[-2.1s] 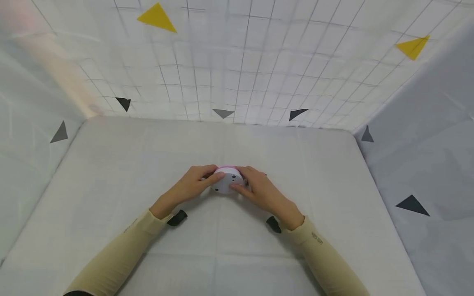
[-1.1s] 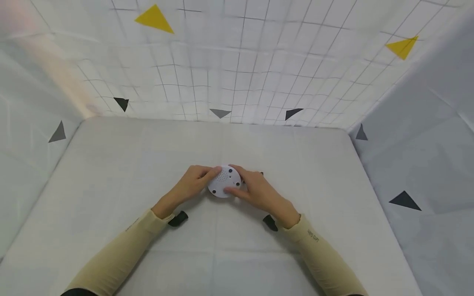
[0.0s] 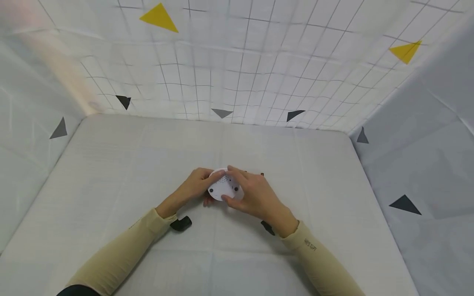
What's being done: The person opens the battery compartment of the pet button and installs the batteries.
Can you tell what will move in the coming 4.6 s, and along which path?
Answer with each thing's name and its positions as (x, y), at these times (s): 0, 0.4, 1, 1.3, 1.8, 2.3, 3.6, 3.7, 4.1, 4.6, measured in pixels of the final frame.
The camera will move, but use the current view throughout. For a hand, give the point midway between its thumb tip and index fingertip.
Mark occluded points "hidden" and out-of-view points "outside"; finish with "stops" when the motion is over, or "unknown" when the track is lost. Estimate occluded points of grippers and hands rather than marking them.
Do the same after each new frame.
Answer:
white battery cover: (224, 192) (223, 192) (222, 192) (222, 192) (222, 190) (222, 190) (244, 176) (247, 174) (259, 170) (273, 165)
right hand: (229, 185) (231, 192) (231, 194) (231, 195) (231, 195) (229, 194) (248, 179) (251, 177) (262, 171) (277, 167)

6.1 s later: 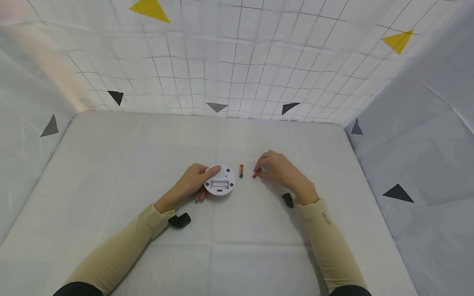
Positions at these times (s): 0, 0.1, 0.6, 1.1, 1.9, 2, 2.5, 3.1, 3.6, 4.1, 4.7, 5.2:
red and black battery: (257, 173) (257, 173) (253, 170) (244, 171) (230, 183) (229, 184) (222, 185) (217, 185) stops
right hand: (262, 175) (262, 175) (259, 172) (250, 175) (237, 185) (236, 185) (228, 187) (225, 187) (225, 186) (224, 186) (223, 186) (238, 168)

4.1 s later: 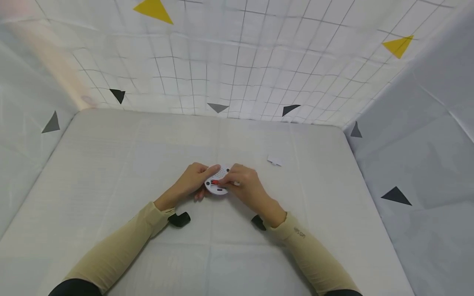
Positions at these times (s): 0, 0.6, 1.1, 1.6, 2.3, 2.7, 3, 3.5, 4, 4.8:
red and black battery: hidden hidden hidden (241, 171) (241, 171) (242, 171) (242, 171) (241, 170) (241, 164) (218, 184)
right hand: (224, 185) (223, 185) (239, 168) (246, 165) (246, 171) (245, 173) (245, 172) (245, 171) (245, 165) (229, 183)

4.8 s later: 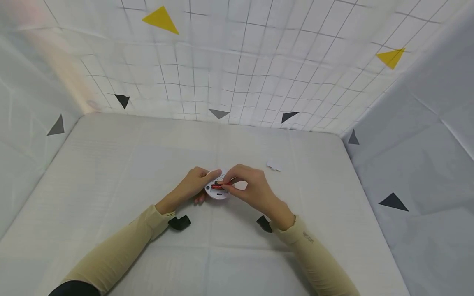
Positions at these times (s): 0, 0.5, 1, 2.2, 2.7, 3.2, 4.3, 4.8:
right hand: (229, 185) (222, 191) (220, 190) (218, 198) (220, 197) (234, 174) (271, 158) (275, 163)

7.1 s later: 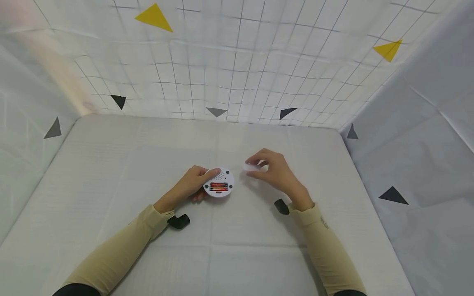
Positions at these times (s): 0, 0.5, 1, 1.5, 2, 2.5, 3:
white battery cover: (251, 168) (244, 173) (236, 178) (230, 183) (223, 187) (218, 188) (218, 187)
right hand: (252, 169) (244, 175) (237, 180) (231, 186) (223, 190) (219, 191) (223, 189)

